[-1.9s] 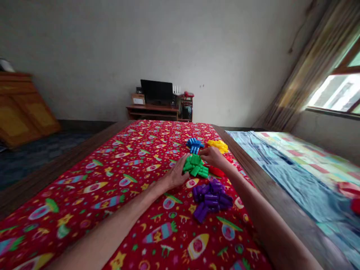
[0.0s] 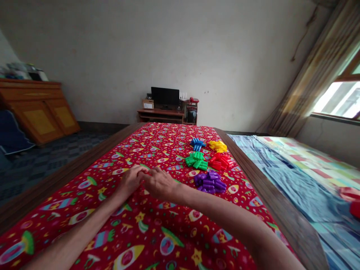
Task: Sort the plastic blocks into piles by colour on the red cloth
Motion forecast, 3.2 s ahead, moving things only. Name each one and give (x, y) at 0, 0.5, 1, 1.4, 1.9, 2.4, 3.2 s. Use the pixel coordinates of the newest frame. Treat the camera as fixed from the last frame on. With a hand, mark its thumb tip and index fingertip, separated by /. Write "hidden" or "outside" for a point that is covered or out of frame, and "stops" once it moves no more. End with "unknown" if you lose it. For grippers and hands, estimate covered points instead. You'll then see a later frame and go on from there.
left hand: (142, 174)/(148, 174) (142, 176)/(149, 173) (149, 180)/(157, 171) (149, 181)/(156, 171) (149, 181)/(156, 171) (149, 181)/(155, 171) (221, 200)/(225, 195)
right hand: (147, 185)/(144, 180) (145, 186)/(148, 179) (145, 194)/(147, 179) (145, 194)/(147, 179) (144, 193)/(147, 180) (156, 174)/(156, 174) unknown

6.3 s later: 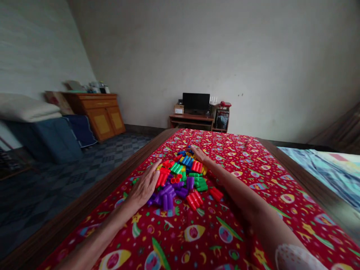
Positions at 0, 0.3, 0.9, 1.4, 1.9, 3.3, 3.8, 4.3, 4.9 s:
bunch of purple plastic blocks: (167, 196) (164, 205) (166, 220) (164, 237) hidden hidden hidden hidden hidden
heap of mixed plastic blocks: (180, 180) (177, 189) (177, 197) (174, 197) (167, 198) (178, 189) (179, 191) (181, 193) (188, 193)
left hand: (159, 172)/(163, 161) (157, 171)/(160, 160) (158, 173)/(163, 168) (179, 222)/(180, 182) (170, 240)/(177, 203) (174, 193)/(173, 181) (185, 172)/(187, 168) (186, 159)/(185, 155) (145, 183)/(144, 171)
right hand: (191, 150)/(185, 154) (180, 141)/(177, 149) (169, 168)/(164, 172) (201, 216)/(195, 183) (187, 184)/(181, 171) (253, 187)/(246, 186) (253, 187)/(246, 186) (253, 187)/(245, 185) (256, 185)/(252, 180)

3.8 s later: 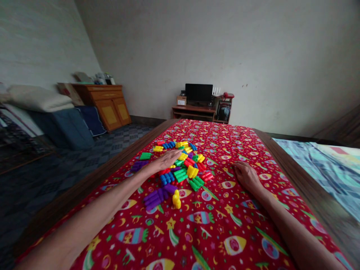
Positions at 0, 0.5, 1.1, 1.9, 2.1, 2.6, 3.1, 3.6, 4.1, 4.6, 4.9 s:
heap of mixed plastic blocks: (174, 169) (177, 172) (182, 172) (197, 176) (195, 177) (212, 172) (208, 172) (214, 168) (210, 168) (212, 178) (214, 175)
left hand: (178, 153)/(181, 151) (181, 144)/(181, 141) (145, 160)/(145, 152) (186, 215)/(197, 185) (171, 226)/(181, 190) (217, 189)/(219, 162) (159, 151)/(157, 145) (200, 152)/(202, 148) (191, 137)/(192, 135) (224, 149)/(226, 152) (228, 204)/(239, 189)
right hand: (236, 167)/(231, 167) (236, 167)/(230, 166) (239, 166)/(238, 163) (239, 166)/(237, 164) (240, 166)/(237, 165) (239, 166)/(237, 163) (231, 163)/(227, 158) (192, 204)/(189, 194) (224, 163)/(222, 156) (224, 166)/(218, 159) (233, 157)/(226, 159)

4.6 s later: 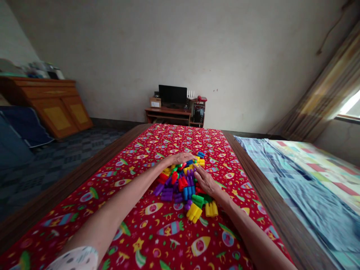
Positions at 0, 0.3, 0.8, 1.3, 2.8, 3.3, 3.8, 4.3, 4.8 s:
heap of mixed plastic blocks: (186, 184) (186, 183) (179, 176) (179, 180) (175, 180) stops
blue plastic block: hidden hidden (200, 154) (196, 156) (230, 157) stops
green plastic block: hidden hidden hidden hidden (204, 159) (212, 158) (207, 155) (204, 153) (204, 153)
left hand: (195, 156)/(197, 159) (195, 211)/(205, 194) (192, 205)/(199, 196) (174, 173)/(176, 161) (159, 164)/(165, 166) stops
right hand: (194, 173)/(190, 166) (201, 165)/(196, 165) (209, 164)/(205, 166) (193, 159)/(192, 155) (204, 164)/(200, 156) (212, 155)/(211, 157) (212, 160)/(210, 159) (209, 157)/(207, 158) (194, 170)/(192, 170)

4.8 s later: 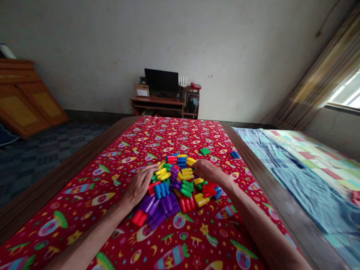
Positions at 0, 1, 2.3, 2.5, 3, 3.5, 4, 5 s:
yellow plastic block: (201, 163) (201, 163) (231, 163) (234, 166) (237, 172) stops
yellow plastic block: (191, 161) (191, 161) (191, 161) (191, 161) (191, 161) (189, 161) (237, 168) (239, 169)
yellow plastic block: (187, 174) (187, 174) (187, 174) (187, 174) (187, 174) (187, 174) (187, 174) (197, 166)
right hand: (194, 172)/(191, 172) (214, 173)/(211, 173) (230, 166)/(229, 161) (233, 170)/(232, 164) (210, 174)/(203, 169) (190, 165)/(187, 163) (236, 171)/(233, 163) (201, 172)/(198, 172)

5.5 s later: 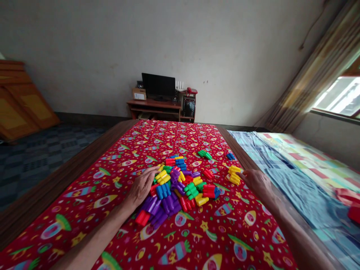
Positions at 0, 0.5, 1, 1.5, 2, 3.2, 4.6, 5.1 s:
blue plastic block: (182, 167) (182, 167) (184, 162) (222, 151) hidden (225, 154) (225, 154) hidden
blue plastic block: (179, 162) (179, 162) (182, 165) (205, 166) (205, 166) hidden hidden hidden
left hand: (153, 173)/(160, 173) (154, 172)/(161, 173) (154, 172)/(161, 174) (153, 173)/(160, 173) (153, 173)/(160, 173) (153, 173)/(160, 172) (160, 157)/(166, 157) (165, 158)/(167, 156)
right hand: (237, 172)/(243, 179) (187, 176)/(182, 166) (184, 166)/(182, 160) (221, 151)/(221, 150) (215, 157)/(214, 160) (199, 149)/(199, 154) (229, 156)/(229, 154) (220, 153)/(217, 154)

